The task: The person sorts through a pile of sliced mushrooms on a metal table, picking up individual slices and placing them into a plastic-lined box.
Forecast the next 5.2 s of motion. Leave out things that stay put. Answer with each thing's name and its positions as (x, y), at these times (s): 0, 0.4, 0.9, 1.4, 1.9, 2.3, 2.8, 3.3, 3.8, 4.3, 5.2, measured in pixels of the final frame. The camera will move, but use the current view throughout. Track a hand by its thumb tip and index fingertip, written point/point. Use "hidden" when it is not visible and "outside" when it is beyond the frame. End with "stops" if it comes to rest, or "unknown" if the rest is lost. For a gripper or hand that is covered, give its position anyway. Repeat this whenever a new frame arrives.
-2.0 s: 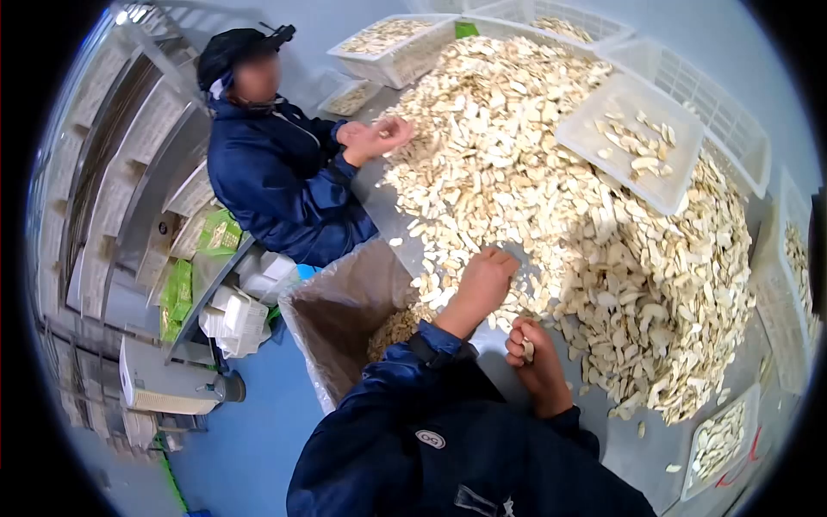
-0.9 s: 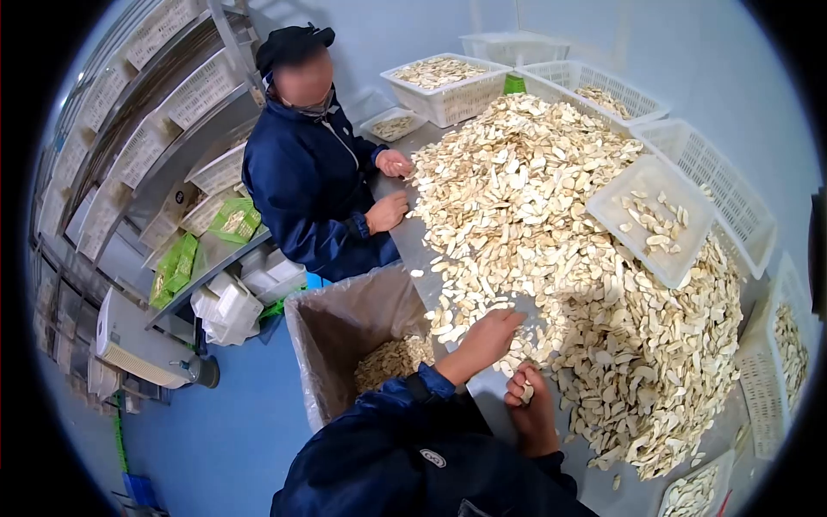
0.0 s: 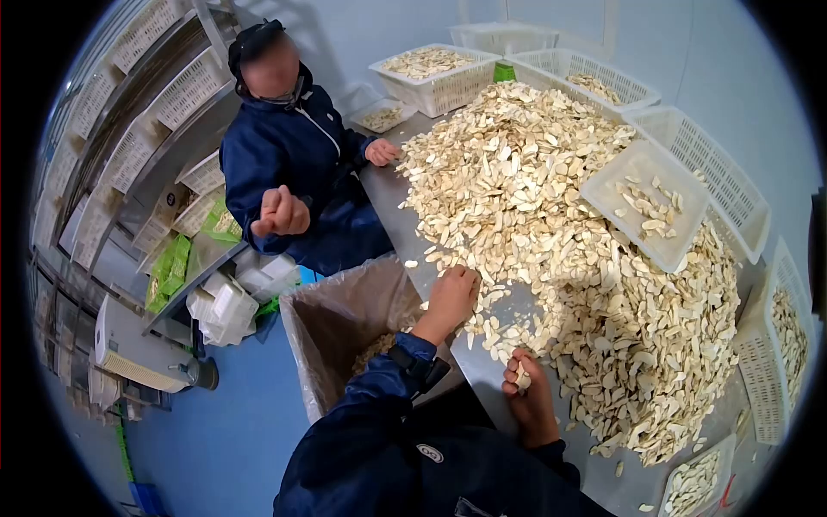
handful of mushroom slices: (522, 377) (521, 377) (520, 378) (519, 377) (521, 379) (533, 368) (531, 372) (531, 370) (541, 363) (526, 366) (520, 375)
pale mushroom slice: hidden hidden hidden hidden (511, 322) (517, 349) (516, 358) (516, 361) hidden hidden hidden
left hand: (474, 286)/(476, 280) (484, 300)/(486, 291) (464, 299)/(464, 292) (472, 281)/(477, 276) (511, 334)/(502, 341) (512, 361)/(506, 364) (508, 364)/(507, 357) (509, 367)/(509, 361) (502, 352)/(501, 356) (501, 342)/(500, 344) (470, 291)/(473, 285)

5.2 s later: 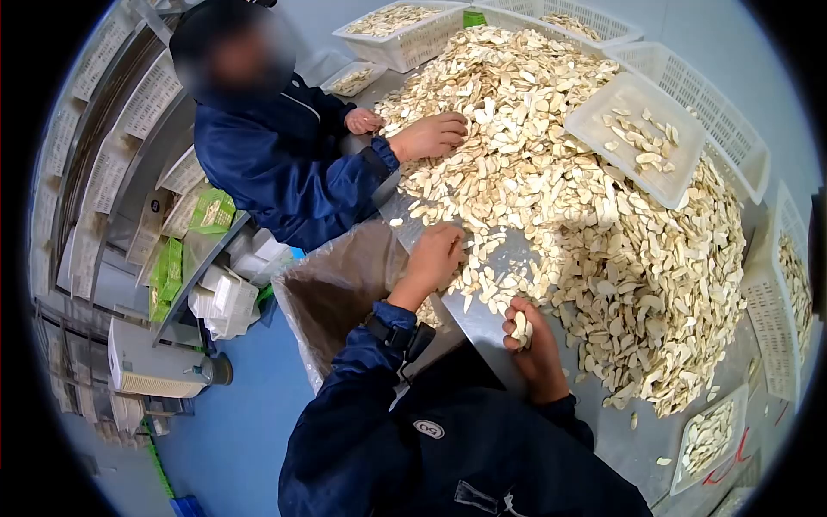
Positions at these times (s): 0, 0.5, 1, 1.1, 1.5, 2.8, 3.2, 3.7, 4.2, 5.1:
oblong white mushroom slice: hidden hidden (425, 269) (424, 268) (428, 269) (440, 276) (447, 281) (456, 276) (511, 330) hidden
left hand: (458, 243)/(461, 236) (412, 257)/(410, 253) (427, 276)/(421, 274) (425, 274)/(421, 272) (422, 274)/(426, 270) (433, 281)/(436, 274) (439, 279)/(443, 276) (444, 280)/(450, 270) (463, 290)/(462, 292) (460, 285)/(458, 272)

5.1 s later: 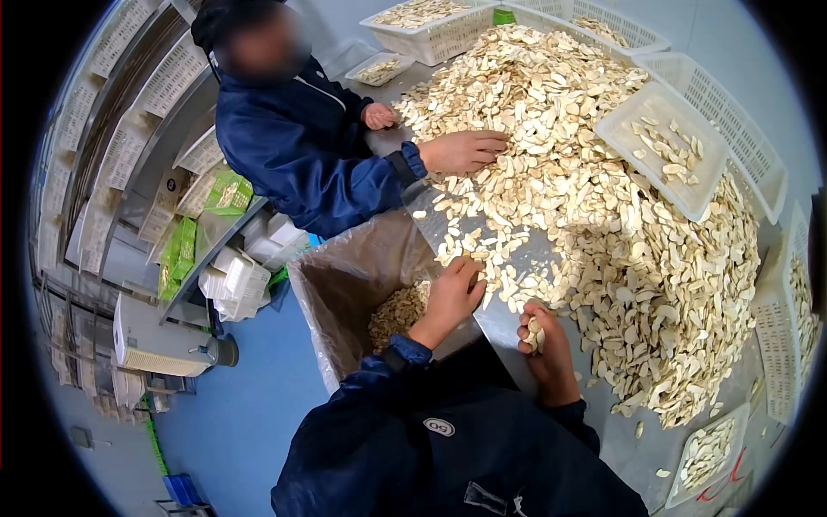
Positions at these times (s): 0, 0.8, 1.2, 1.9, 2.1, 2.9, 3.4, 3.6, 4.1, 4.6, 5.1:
small cluster of mushroom slices: (476, 249) (468, 253) (444, 247) (447, 248) (447, 248) (447, 248) hidden hidden hidden hidden hidden
left hand: (482, 282)/(481, 269) (515, 281)/(510, 255) (469, 248)/(468, 238) (494, 248)/(495, 240) (524, 255)/(522, 239) (542, 252)/(541, 250) (593, 160)/(587, 108) (528, 188)/(526, 169) (490, 247)/(488, 239) (528, 247)/(527, 244) (560, 257)/(561, 256)

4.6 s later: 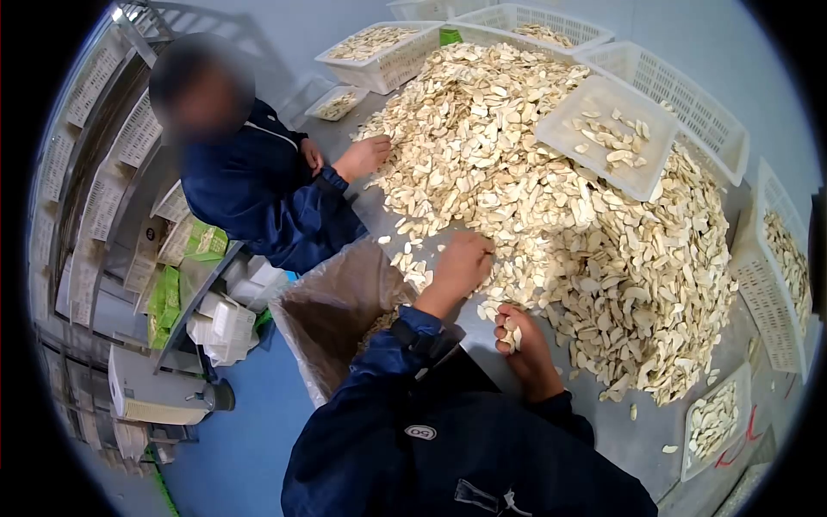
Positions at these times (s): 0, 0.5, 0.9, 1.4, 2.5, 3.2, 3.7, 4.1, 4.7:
left hand: (487, 255)/(485, 253) (520, 260)/(521, 258) (520, 267)/(520, 264) (513, 278)/(512, 273) (443, 269)/(441, 259) (434, 262)/(433, 252) (447, 265)/(444, 254) (434, 264)/(435, 254) (445, 277)/(446, 265)

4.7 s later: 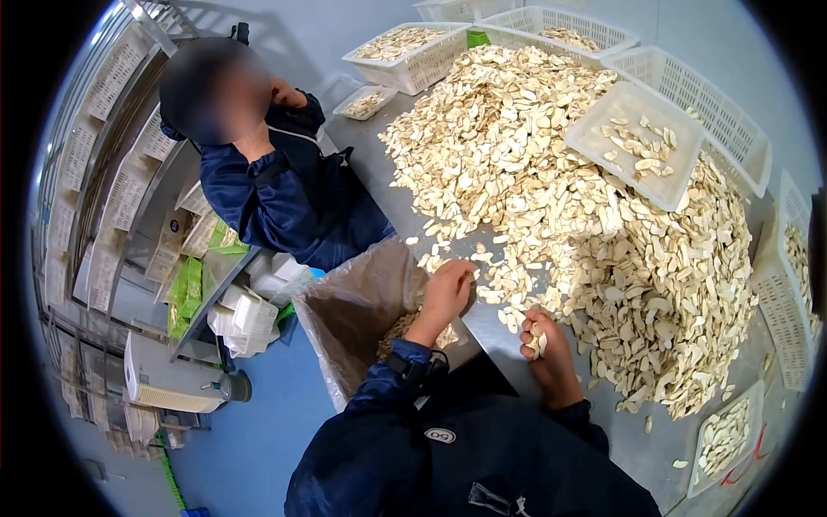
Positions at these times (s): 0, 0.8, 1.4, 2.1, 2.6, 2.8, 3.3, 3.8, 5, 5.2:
oval mushroom slice: hidden hidden hidden (505, 277) (487, 268) hidden hidden hidden hidden hidden
thin mushroom slice: hidden hidden hidden hidden hidden hidden hidden (499, 240) (540, 195) (525, 137)
left hand: (471, 280)/(473, 269) (496, 290)/(504, 279) (506, 285)/(513, 276) (498, 280)/(497, 277) (484, 272)/(484, 268) (498, 273)/(499, 262) (495, 257)/(496, 253) (502, 242)/(503, 236) (535, 196)/(526, 205) (536, 144)/(530, 137)

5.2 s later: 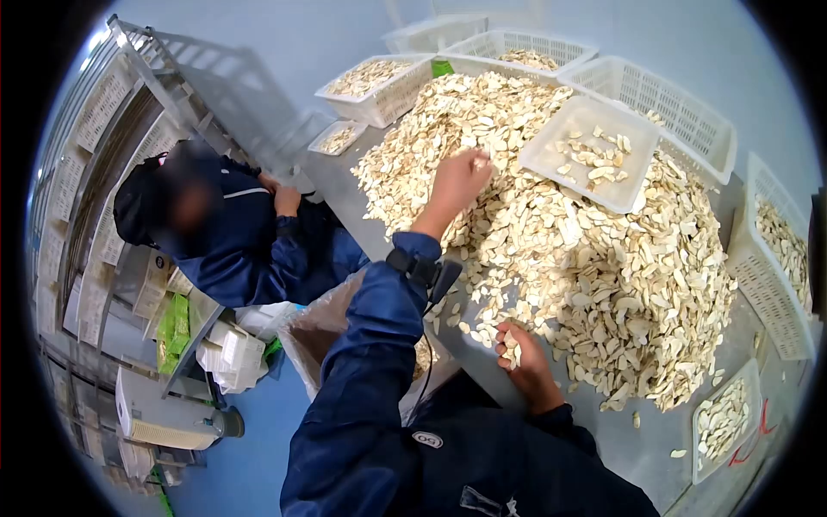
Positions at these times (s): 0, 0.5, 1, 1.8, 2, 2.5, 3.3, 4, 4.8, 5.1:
pale mushroom slice: hidden hidden hidden hidden hidden hidden hidden (482, 213) (503, 150) hidden
left hand: (491, 168)/(486, 162) (474, 212)/(464, 213) (502, 176)/(498, 177) (515, 230)/(509, 221) (513, 230)/(508, 223) (509, 230)/(505, 235) (507, 233)/(503, 237) (488, 219)/(478, 211) (526, 153)/(516, 151) (493, 160)/(495, 172)

